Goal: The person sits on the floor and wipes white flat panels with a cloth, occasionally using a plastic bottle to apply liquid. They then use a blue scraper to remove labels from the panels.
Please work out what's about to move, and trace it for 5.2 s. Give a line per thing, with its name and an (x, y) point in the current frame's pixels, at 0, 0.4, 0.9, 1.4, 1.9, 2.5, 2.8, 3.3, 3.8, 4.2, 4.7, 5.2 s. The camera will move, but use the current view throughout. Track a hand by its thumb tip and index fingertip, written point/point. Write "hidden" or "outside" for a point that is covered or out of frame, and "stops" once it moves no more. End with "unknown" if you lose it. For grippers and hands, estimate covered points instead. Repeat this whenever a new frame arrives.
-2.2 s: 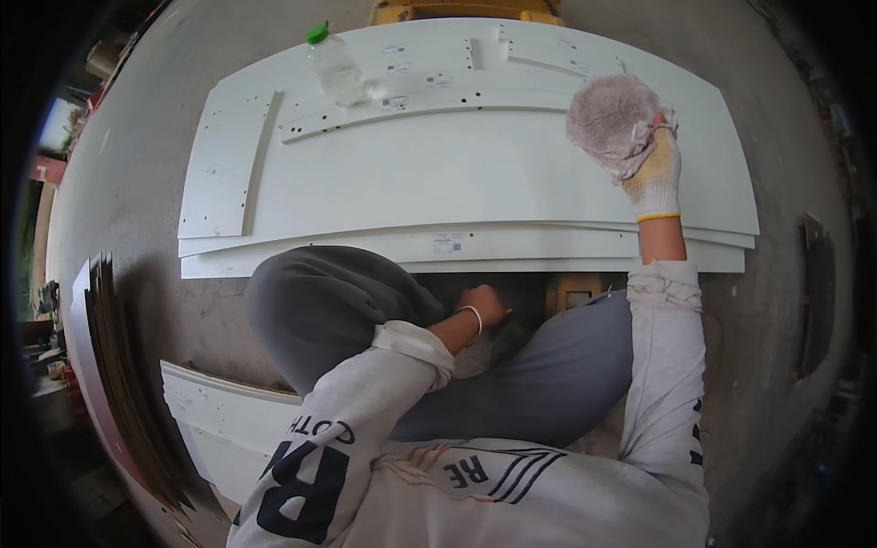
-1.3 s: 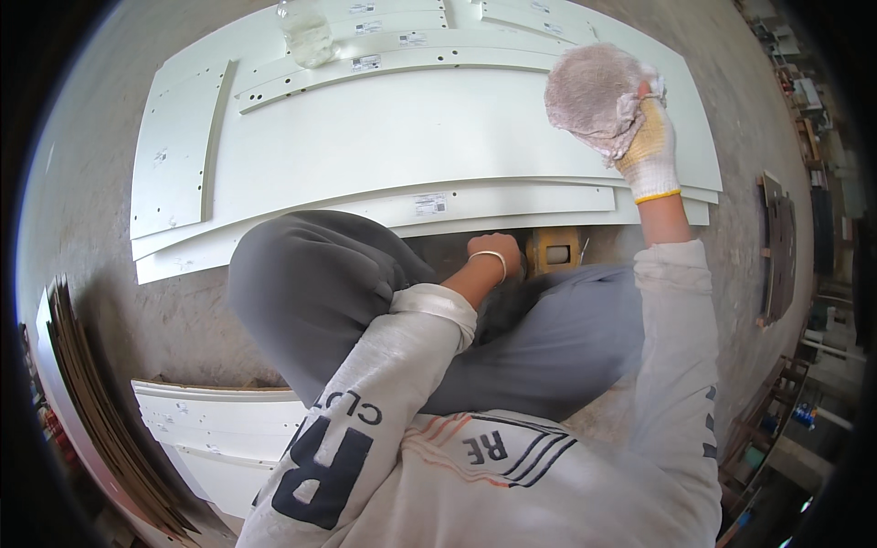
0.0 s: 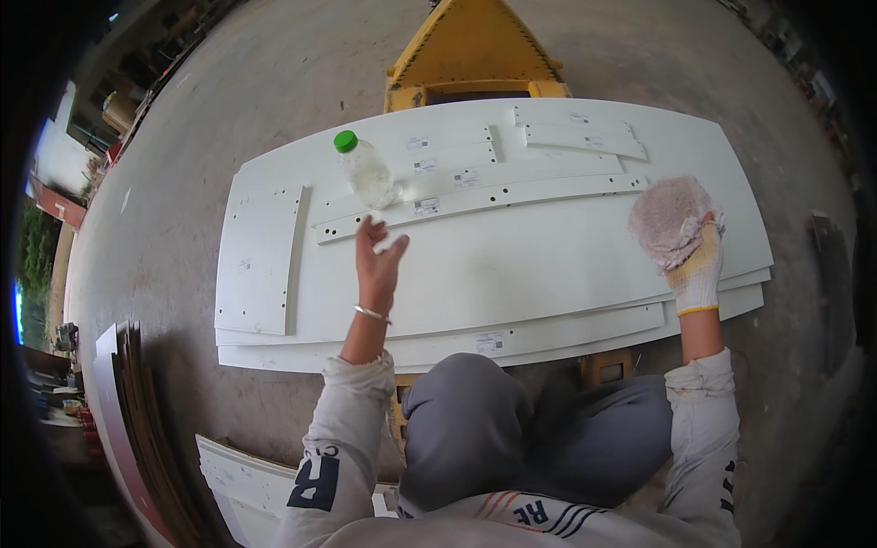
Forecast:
pinkish cleaning cloth: (669, 219) (680, 230) (677, 237) (699, 239) (710, 256) (714, 271) (706, 266) (701, 259) stops
clear plastic bottle with green cap: (366, 171) (359, 169) (301, 166) (318, 167) stops
long white strip with large paired holes: (482, 199) (482, 199) (482, 199) (492, 195) (521, 253) (509, 257) (499, 262) (504, 243) (501, 253) (490, 260) (483, 271) (466, 270)
long white strip with small holes: (466, 178) (466, 178) (466, 178) (477, 173) (506, 229) (504, 232) (490, 237) (490, 233) (479, 230) (465, 238) stops
left hand: (404, 239)/(369, 217) (380, 192)/(356, 183) (322, 180)/(299, 175) (477, 198)/(460, 166) (482, 280)/(480, 229) (454, 284)/(475, 238) (449, 291)/(462, 237) (444, 275)/(448, 224) (465, 277)/(477, 260) (465, 285)/(462, 252) (467, 284)/(468, 270) (485, 291)/(489, 270)
right hand: (710, 211)/(691, 200) (723, 225)/(701, 215) (717, 232)/(700, 223) (740, 239)/(723, 227) (748, 267)/(734, 249) (746, 287)/(733, 269) (740, 279)/(727, 262) (736, 274)/(725, 259) (737, 267)/(722, 253) (739, 270)/(726, 255) (741, 269)/(728, 256) (739, 262)/(726, 249)

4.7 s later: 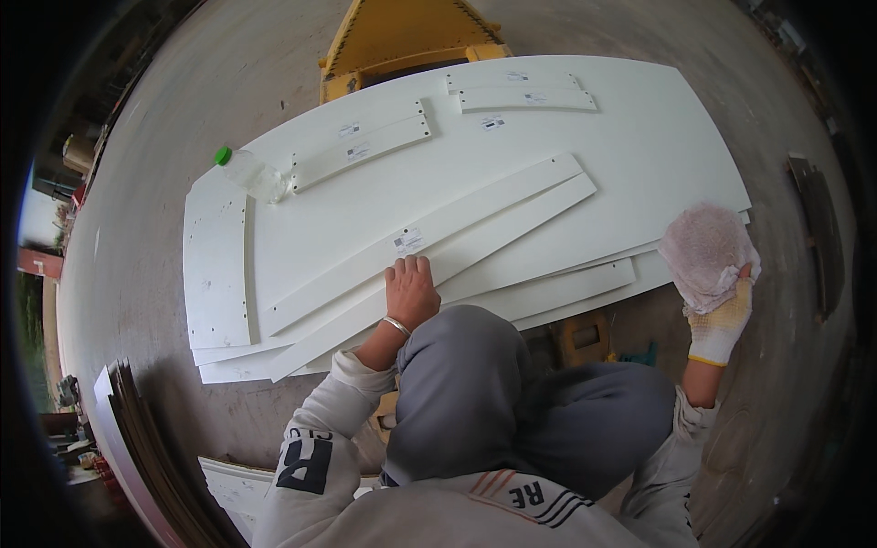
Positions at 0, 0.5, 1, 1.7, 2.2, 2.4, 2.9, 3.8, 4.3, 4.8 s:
pinkish cleaning cloth: (706, 253) (702, 246) (699, 241) (697, 240) (634, 213) (611, 199) (547, 211) (464, 213) (522, 188) (457, 211)
clear plastic bottle with green cap: (252, 175) (252, 175) (252, 175) (252, 175) (252, 175) (252, 175) (300, 159) (398, 198) (327, 198) (327, 198)
long white strip with large paired holes: (436, 273) (420, 271) (429, 305) (407, 279) (405, 277) (428, 263) stops
left hand: (423, 285)/(423, 269) (445, 292)/(447, 266) (446, 328)/(439, 296) (455, 273)/(440, 233) (453, 266)/(428, 225) (322, 217)/(279, 209) (313, 174)/(291, 167) (385, 214)/(379, 186) (352, 282)/(327, 256) (387, 306)/(345, 262)
right hand: (749, 264)/(732, 243) (746, 255)/(729, 235) (739, 244)/(724, 226) (735, 239)/(715, 227) (674, 198)/(649, 190) (653, 195)/(629, 184) (586, 210)/(566, 198) (500, 206)/(480, 204) (505, 217)/(509, 195) (467, 212)/(463, 193)

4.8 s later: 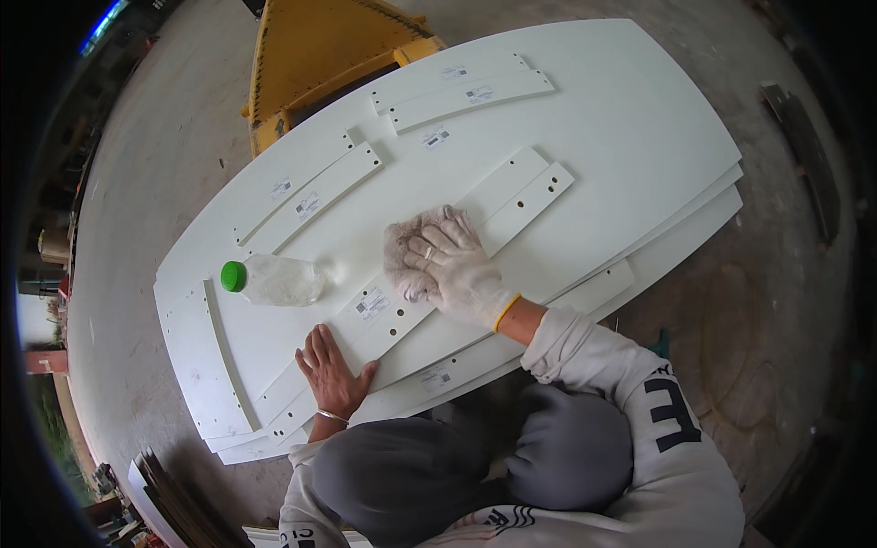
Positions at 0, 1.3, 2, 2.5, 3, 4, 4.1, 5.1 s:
pinkish cleaning cloth: (422, 251) (471, 253) (492, 179) (402, 253) (418, 234) (427, 298) (428, 297) (471, 273)
left hand: (376, 361)/(321, 328) (377, 357)/(325, 321) (375, 362)/(324, 323) (382, 358)/(326, 321) (386, 356)/(328, 319) (384, 357)/(328, 319) (383, 357)/(328, 319) (369, 368)/(364, 332)
right hand: (433, 250)/(424, 227) (475, 257)/(482, 230) (480, 207)/(482, 184) (412, 277)/(400, 253) (423, 259)/(417, 229) (454, 307)/(440, 284) (450, 312)/(434, 288) (485, 289)/(472, 263)

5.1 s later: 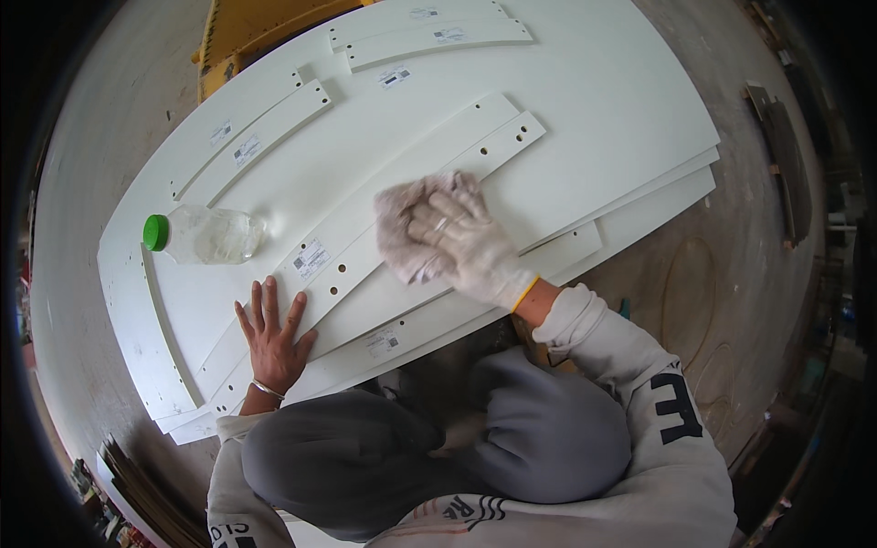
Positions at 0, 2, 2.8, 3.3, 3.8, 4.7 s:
pinkish cleaning cloth: (422, 226) (282, 275) (222, 335) (213, 386) (212, 370) (225, 340)
left hand: (310, 333)/(303, 293) (349, 246)/(352, 200) (401, 212)/(409, 182) (346, 255)/(340, 215) (435, 243)/(417, 201) (375, 234)/(371, 203)
right hand: (437, 244)/(424, 215) (325, 294)/(279, 282) (245, 349)/(219, 334) (239, 403)/(218, 385) (224, 393)/(214, 373) (249, 354)/(228, 343)

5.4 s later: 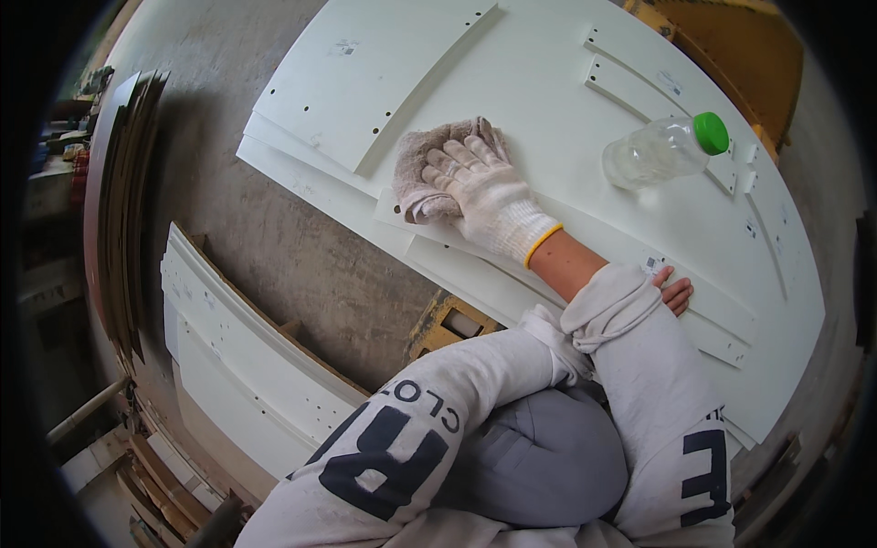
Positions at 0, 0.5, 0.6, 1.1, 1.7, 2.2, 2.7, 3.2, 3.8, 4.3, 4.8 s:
pinkish cleaning cloth: (441, 167) (570, 186) (605, 252) (460, 175) (530, 202) (415, 207) (393, 190) (379, 201) (408, 197) (662, 240) (645, 314)
long white strip with large paired holes: (541, 277) (624, 303) (605, 300) (638, 282) (604, 303) (591, 279) (605, 287) (602, 289) (608, 285) (604, 297) (604, 297)
left hand: (643, 279)/(673, 272) (657, 347)/(670, 326) (651, 343)/(667, 321) (660, 343)/(681, 306) (666, 342)/(685, 311) (672, 335)/(687, 309) (667, 342)/(689, 316) (662, 339)/(685, 314) (663, 334)/(686, 309) (611, 353)/(636, 342) (463, 170)/(464, 129)
right hand: (443, 207)/(430, 167) (599, 251)/(581, 205) (630, 290)/(609, 249) (459, 223)/(457, 177) (540, 252)/(533, 206) (428, 245)/(416, 205) (390, 226)/(383, 191) (388, 242)/(370, 213) (417, 238)/(407, 194) (708, 242)/(685, 231) (616, 352)/(638, 310)

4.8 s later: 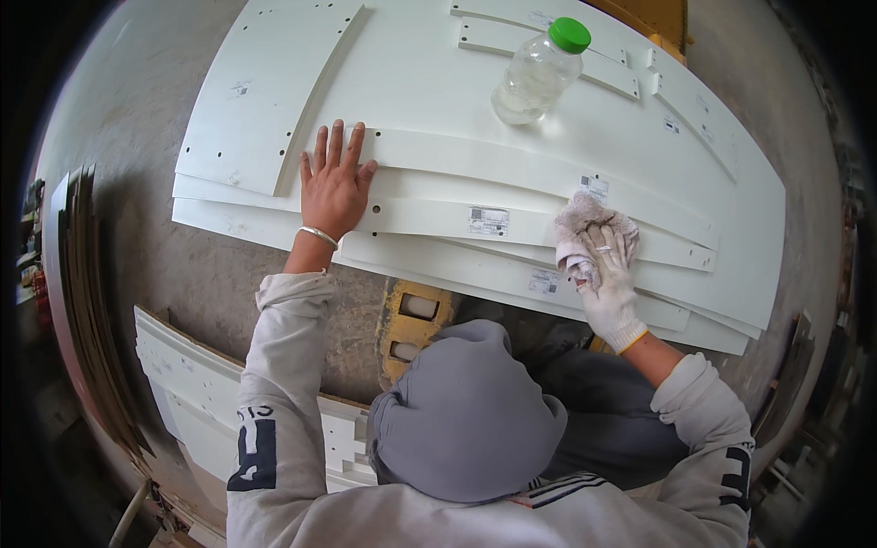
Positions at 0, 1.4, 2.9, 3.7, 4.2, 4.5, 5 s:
pinkish cleaning cloth: (592, 236) (544, 253) (600, 234) (566, 225) (472, 196) (463, 189) (427, 180)
left hand: (371, 162)/(361, 124) (370, 161)/(357, 123) (451, 236)/(461, 193) (352, 186)/(354, 153) stops
right hand: (578, 282)/(583, 235) (537, 295)/(534, 254) (593, 274)/(597, 225) (561, 259)/(560, 221) (456, 239)/(457, 192) (452, 227)/(448, 187) (416, 219)/(414, 181)

